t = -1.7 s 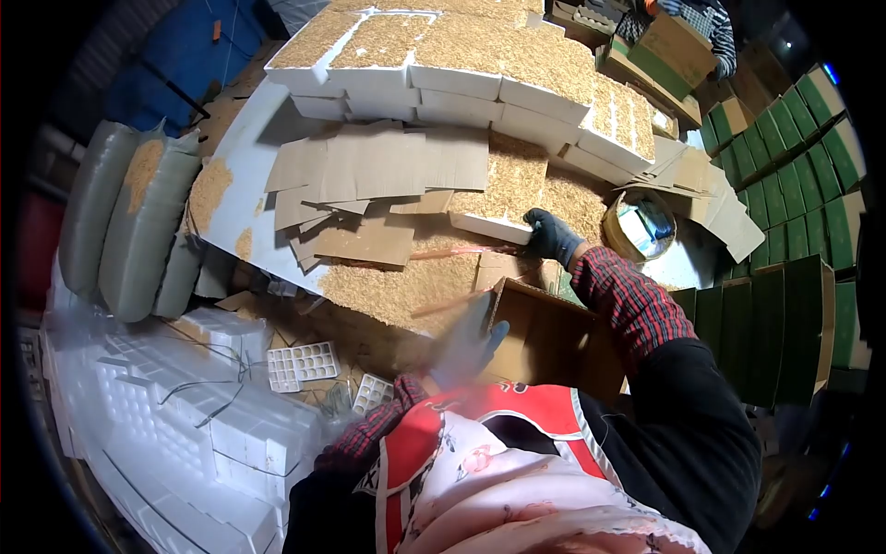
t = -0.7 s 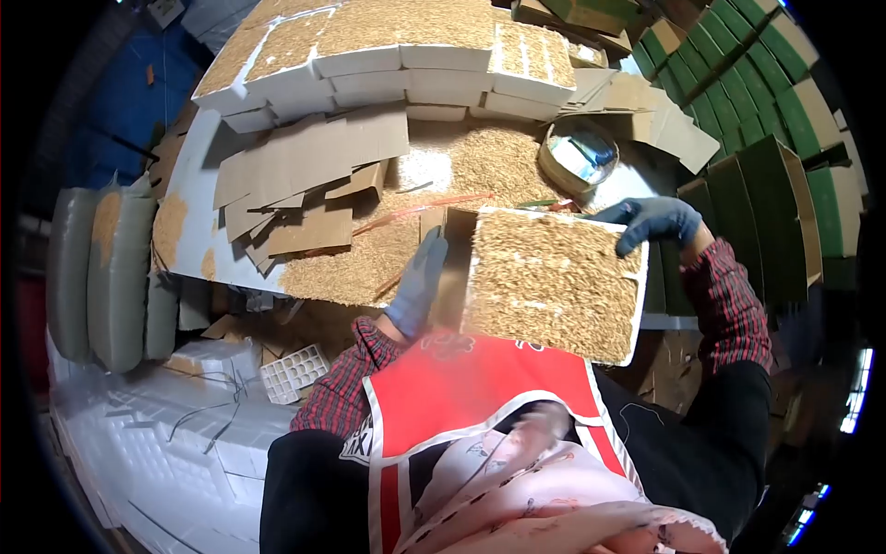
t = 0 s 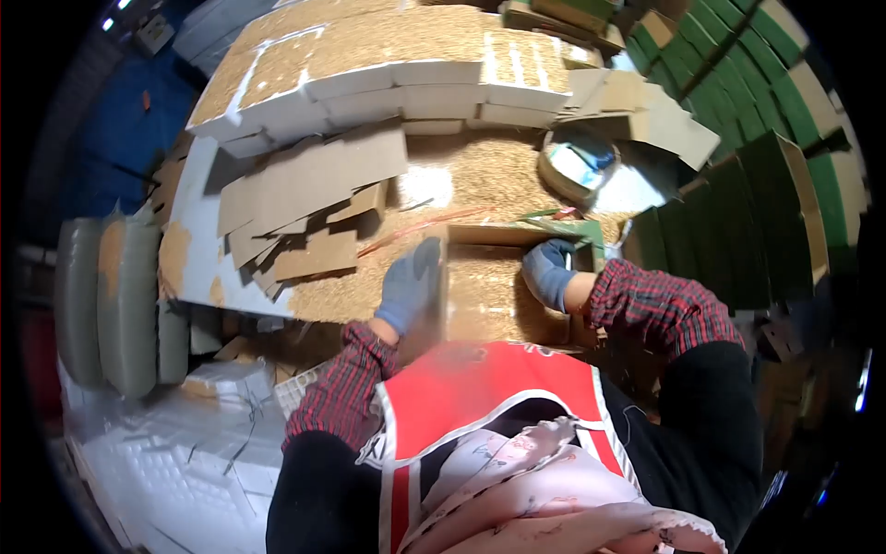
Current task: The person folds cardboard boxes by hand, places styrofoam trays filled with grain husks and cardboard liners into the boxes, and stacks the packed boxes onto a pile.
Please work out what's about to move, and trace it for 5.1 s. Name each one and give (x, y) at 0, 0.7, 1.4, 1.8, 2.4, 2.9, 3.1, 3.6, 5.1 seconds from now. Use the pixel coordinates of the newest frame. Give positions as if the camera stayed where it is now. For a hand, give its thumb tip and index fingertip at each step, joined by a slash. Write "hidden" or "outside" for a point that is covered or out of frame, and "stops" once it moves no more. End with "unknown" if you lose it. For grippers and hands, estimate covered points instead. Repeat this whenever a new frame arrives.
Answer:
green cardboard box: (512, 284) (529, 276) (529, 291) (527, 291) (524, 283) (862, 292) (831, 237) (812, 200) (812, 200)
styrofoam tray of husks: (498, 298) (521, 294) (521, 294) hidden hidden hidden hidden hidden hidden
cardboard liner sheet: (360, 204) (457, 186) (522, 193) (507, 289) hidden hidden hidden hidden hidden
small printed packet: hidden (586, 170) (541, 265) hidden hidden hidden hidden hidden hidden
green cardboard box: hidden (579, 236) (579, 236) (579, 236) (579, 236) (579, 236) (579, 236) (526, 281) (488, 245)
left hand: (434, 272)/(432, 245) (442, 169)/(445, 152) (501, 238)/(516, 222) (531, 338)/(533, 328) (491, 273)/(471, 251) (779, 189)/(761, 117) (768, 192)/(765, 148) (494, 305)/(466, 257) (465, 243)/(458, 210)
right hand: (549, 274)/(552, 266) (586, 161)/(588, 153) (571, 282)/(571, 259) (608, 268)/(599, 260) (579, 291)/(598, 260) unknown

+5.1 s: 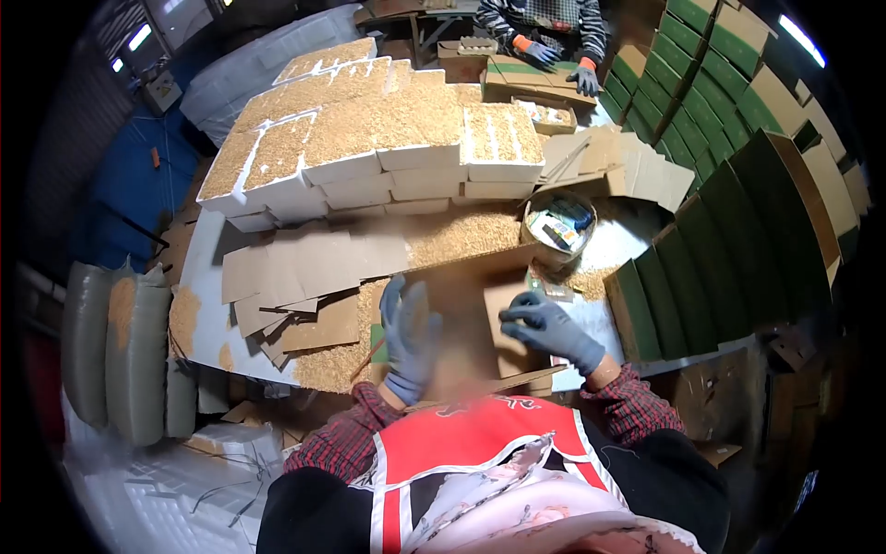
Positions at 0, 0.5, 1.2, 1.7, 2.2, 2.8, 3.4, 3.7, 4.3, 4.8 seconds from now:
green cardboard box: (471, 319) (488, 321) (457, 341) (456, 326) (445, 330) (443, 330) (410, 337) (440, 337) (463, 326) (463, 326)
styrofoam tray of husks: (501, 138) (501, 138) (501, 138) (501, 138) (497, 134) (526, 236) (485, 315) (437, 335) (460, 332) (460, 332)
cardboard liner sheet: hidden hidden hidden (351, 253) (351, 253) (351, 253) (351, 253) (351, 253) (353, 243) (427, 228)
left hand: (445, 322)/(436, 293) (475, 327)/(480, 307) (399, 320)/(402, 307) (401, 327)/(382, 304) (400, 325)/(382, 301) (390, 316)/(394, 302) (401, 334)/(393, 307) (400, 324)/(391, 302) (351, 261)/(354, 247) (381, 265)/(392, 241)
right hand: (513, 329)/(512, 305) (540, 335)/(550, 295) (513, 284)/(506, 278) (541, 153)/(550, 161) (527, 158)/(527, 148) (598, 274)/(598, 243) (547, 267)/(540, 266) (489, 298)/(487, 294) (530, 233)/(536, 226) (544, 237)/(549, 238)

